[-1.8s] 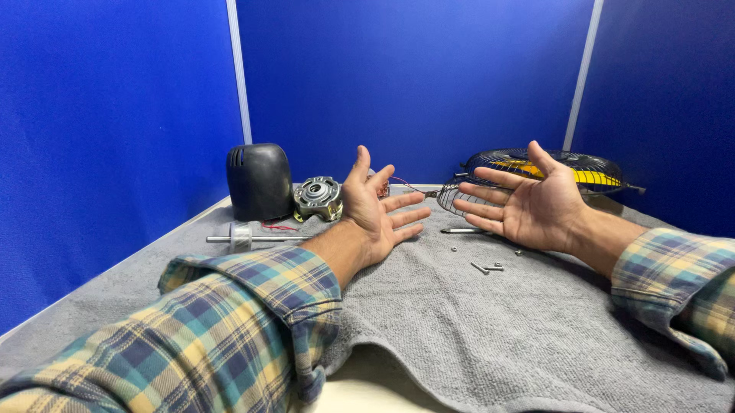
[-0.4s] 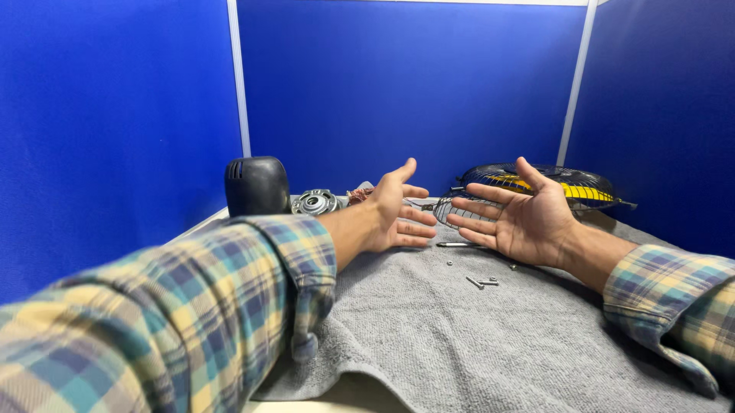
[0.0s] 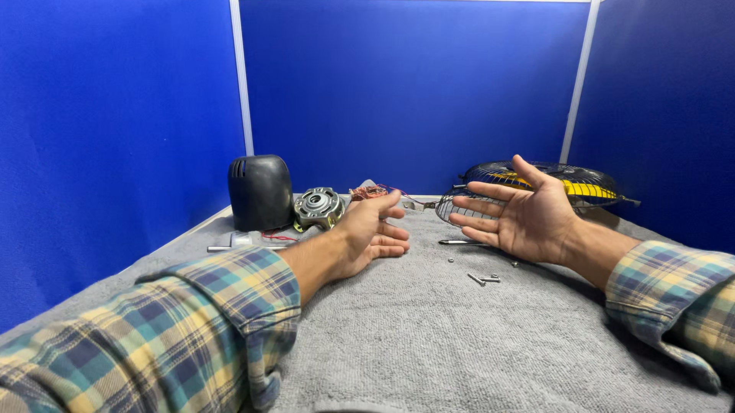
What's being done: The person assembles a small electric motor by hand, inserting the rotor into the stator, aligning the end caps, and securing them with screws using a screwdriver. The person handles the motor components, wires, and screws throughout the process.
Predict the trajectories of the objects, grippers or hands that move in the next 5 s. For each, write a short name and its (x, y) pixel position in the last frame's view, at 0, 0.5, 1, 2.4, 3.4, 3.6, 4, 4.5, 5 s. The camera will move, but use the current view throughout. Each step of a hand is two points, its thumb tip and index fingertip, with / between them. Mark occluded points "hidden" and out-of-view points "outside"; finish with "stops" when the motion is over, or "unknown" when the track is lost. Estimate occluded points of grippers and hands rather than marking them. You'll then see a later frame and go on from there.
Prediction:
silver motor end cap: (318, 206) (318, 206) (318, 206) (328, 203) (404, 182) (414, 192) (406, 184) (401, 233) (391, 237)
silver screw: (475, 279) (475, 279) (464, 270) (466, 258) stops
small metal nut: (450, 259) (445, 263) (439, 253) (410, 264) stops
left hand: (396, 190)/(402, 214) (442, 265)/(446, 260) (442, 239)/(441, 240) (348, 229)/(307, 188) (373, 153)/(412, 177) (387, 169)/(422, 185) (375, 164)/(431, 180) (407, 250)/(400, 218) (348, 200)/(332, 195)
right hand: (517, 157)/(465, 186) (474, 240)/(475, 246) (459, 266)/(467, 272) (488, 236)/(483, 232) (484, 234)/(481, 229) (473, 215)/(472, 214) (457, 215)/(451, 208) (463, 216)/(457, 214) (465, 220)/(462, 221)

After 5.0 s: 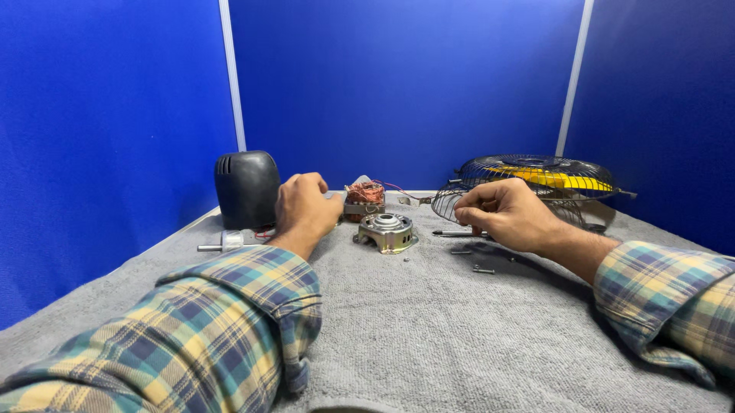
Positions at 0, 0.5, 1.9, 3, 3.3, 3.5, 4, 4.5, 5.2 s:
silver motor end cap: (386, 232) (386, 232) (385, 230) (452, 167) (450, 170) (448, 175) (423, 183) (422, 187) (450, 185)
gold motor end cap: (317, 198) (322, 188) (359, 184) (394, 169) (393, 169) (389, 173) (398, 193) (397, 193) (423, 183)
left hand: (342, 195)/(325, 190) (339, 189)/(311, 178) (335, 163)/(354, 180) (405, 190)/(362, 121) (388, 160)/(377, 149) (371, 147)/(392, 166) (385, 159)/(405, 185) (385, 160)/(405, 186) (424, 185)/(401, 163)
right hand: (459, 214)/(456, 215) (458, 215)/(456, 218) (382, 248)/(393, 187) (478, 168)/(447, 179) (480, 171)/(446, 180) (467, 185)/(451, 179) (440, 214)/(439, 181) (436, 217)/(434, 180) (443, 219)/(452, 175)

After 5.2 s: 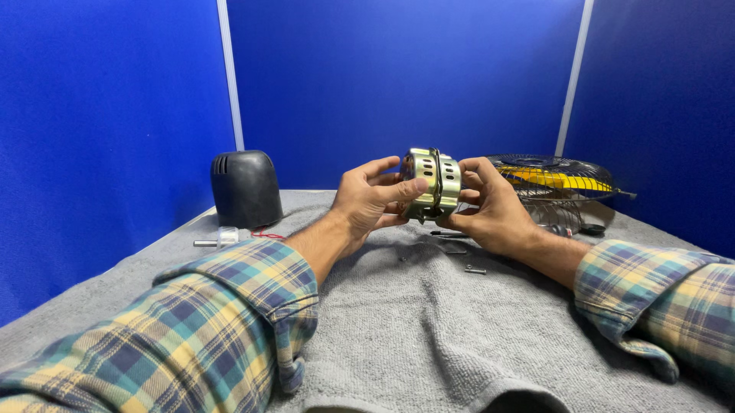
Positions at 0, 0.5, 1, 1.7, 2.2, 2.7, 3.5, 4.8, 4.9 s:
silver motor end cap: (448, 184) (448, 183) (442, 176) (444, 192) (429, 230) (424, 231) (449, 194) (461, 172) (466, 165)
gold motor end cap: (420, 181) (422, 182) (392, 178) (364, 225) (371, 241) stops
copper-wound stator with wires: (372, 197) (372, 197) (372, 197) (372, 197) (367, 193) (369, 194) (386, 166) (425, 174) (427, 177)
left hand: (422, 183)/(399, 162) (421, 186)/(409, 163) (392, 165)/(393, 173) (375, 218)/(353, 220) (395, 211)/(350, 183) (390, 209)/(360, 193) (366, 142)/(385, 156) (428, 185)/(398, 143) (434, 191)/(406, 129)
right hand: (441, 217)/(450, 174) (445, 216)/(452, 173) (447, 214)/(457, 163) (453, 211)/(454, 178) (444, 236)/(438, 215) (430, 242)/(424, 208) (455, 198)/(463, 175) (475, 167)/(458, 172) (482, 161)/(464, 168)

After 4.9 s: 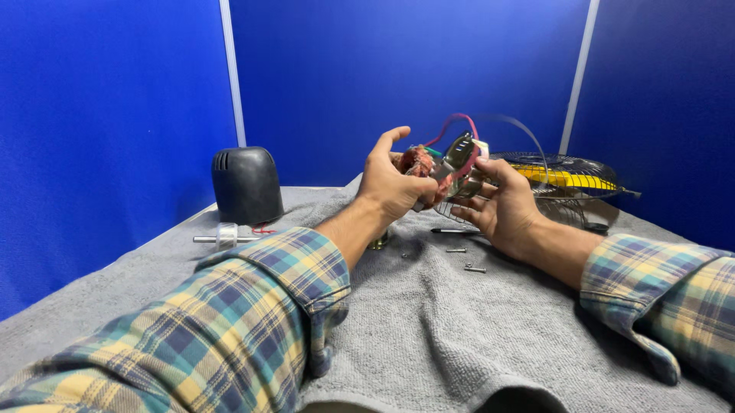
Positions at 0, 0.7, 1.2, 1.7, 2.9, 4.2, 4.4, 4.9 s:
silver motor end cap: (467, 163) (474, 161) (432, 166) (434, 169) (436, 175) (456, 176) (456, 174) (448, 201)
copper-wound stator with wires: (428, 174) (413, 185) (416, 189) (421, 194) (421, 196) (435, 186) stops
left hand: (435, 188)/(407, 127) (395, 152)/(413, 160) (399, 152)/(421, 175) (400, 158)/(422, 173) (394, 156)/(429, 177) (435, 162)/(432, 165) (442, 160)/(417, 183) (436, 170)/(437, 185)
right hand: (483, 159)/(464, 166) (480, 161)/(472, 138) (448, 185)/(438, 154) (450, 186)/(438, 158) (450, 182)/(427, 168) (455, 184)/(445, 174) (464, 176)/(446, 172) (458, 183)/(443, 183)

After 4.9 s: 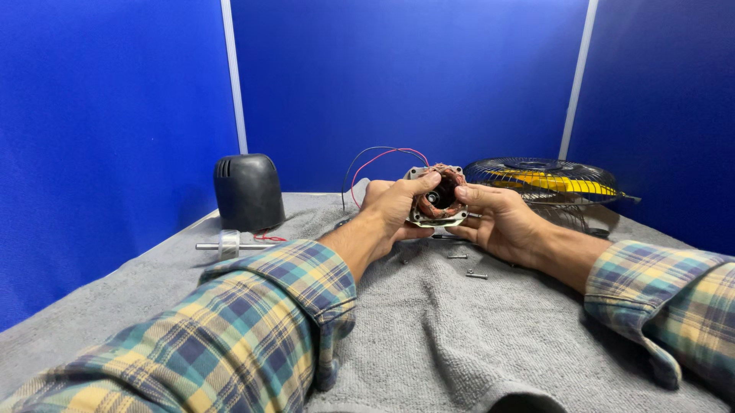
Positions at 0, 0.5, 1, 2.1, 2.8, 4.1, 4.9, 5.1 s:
gold motor end cap: (343, 226) (343, 226) (368, 245) (427, 204) (423, 202) (348, 232) stops
copper-wound stator with wires: (438, 193) (438, 192) (439, 202) (445, 206) (440, 204) (435, 205) (422, 203) (423, 203)
silver rotor with shaft: (230, 245) (230, 245) (230, 245) (230, 245) (230, 245) hidden (335, 188) (384, 170)
left hand: (436, 176)/(436, 190) (429, 179)/(393, 179) (388, 231)/(367, 199) (456, 211)/(421, 201) (450, 202)/(412, 188) (307, 247)/(314, 240) (354, 122)/(361, 116) (384, 104)/(394, 98)
right hand: (457, 188)/(442, 188) (460, 188)/(449, 190) (456, 201)/(450, 190) (462, 209)/(455, 187) (459, 208)/(452, 189) (460, 205)/(457, 193) (444, 203)/(448, 186) (444, 203)/(448, 188)

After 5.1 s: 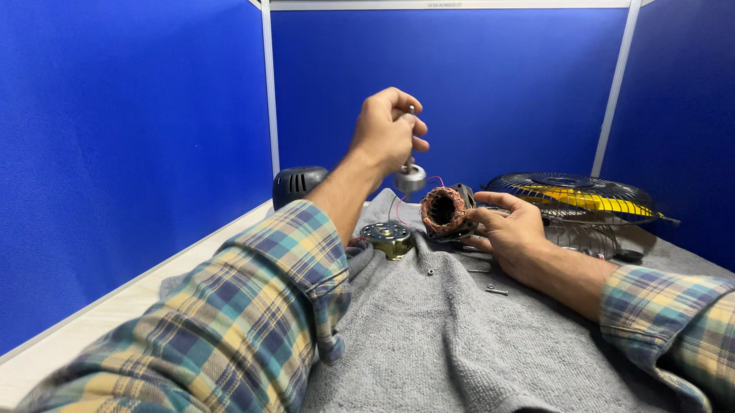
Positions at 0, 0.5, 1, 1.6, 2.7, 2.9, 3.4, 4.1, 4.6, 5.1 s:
silver motor end cap: (467, 210) (472, 212) (471, 208) (482, 215) (475, 210) (474, 210) (469, 208) (460, 204) (488, 212) (488, 218)
copper-wound stator with wires: (447, 211) (451, 215) (451, 213) (462, 219) (457, 218) (456, 218) (452, 220) (439, 221) (437, 210) (445, 222)
silver rotor with shaft: (410, 178) (435, 242) (421, 243) (432, 247) (441, 221) (439, 221) (435, 228) hidden hidden (415, 217)
gray towel: (427, 324) (427, 324) (397, 318) (408, 327) stops
left hand: (412, 114)/(422, 108) (398, 194)/(393, 193) (356, 218)/(346, 237) (402, 246)/(415, 227) (429, 227)/(422, 217) (429, 228)/(423, 225) (437, 219)/(422, 215) (456, 257)/(445, 210) (454, 244)/(433, 188) (437, 258)/(421, 165)
right hand: (468, 212)/(473, 197) (471, 216)/(474, 202) (472, 214)/(475, 201) (482, 218)/(485, 204) (472, 220)/(477, 203) (469, 219)/(476, 201) (470, 215)/(474, 188) (467, 216)/(471, 174) (468, 235)/(481, 184) (475, 241)/(485, 188)

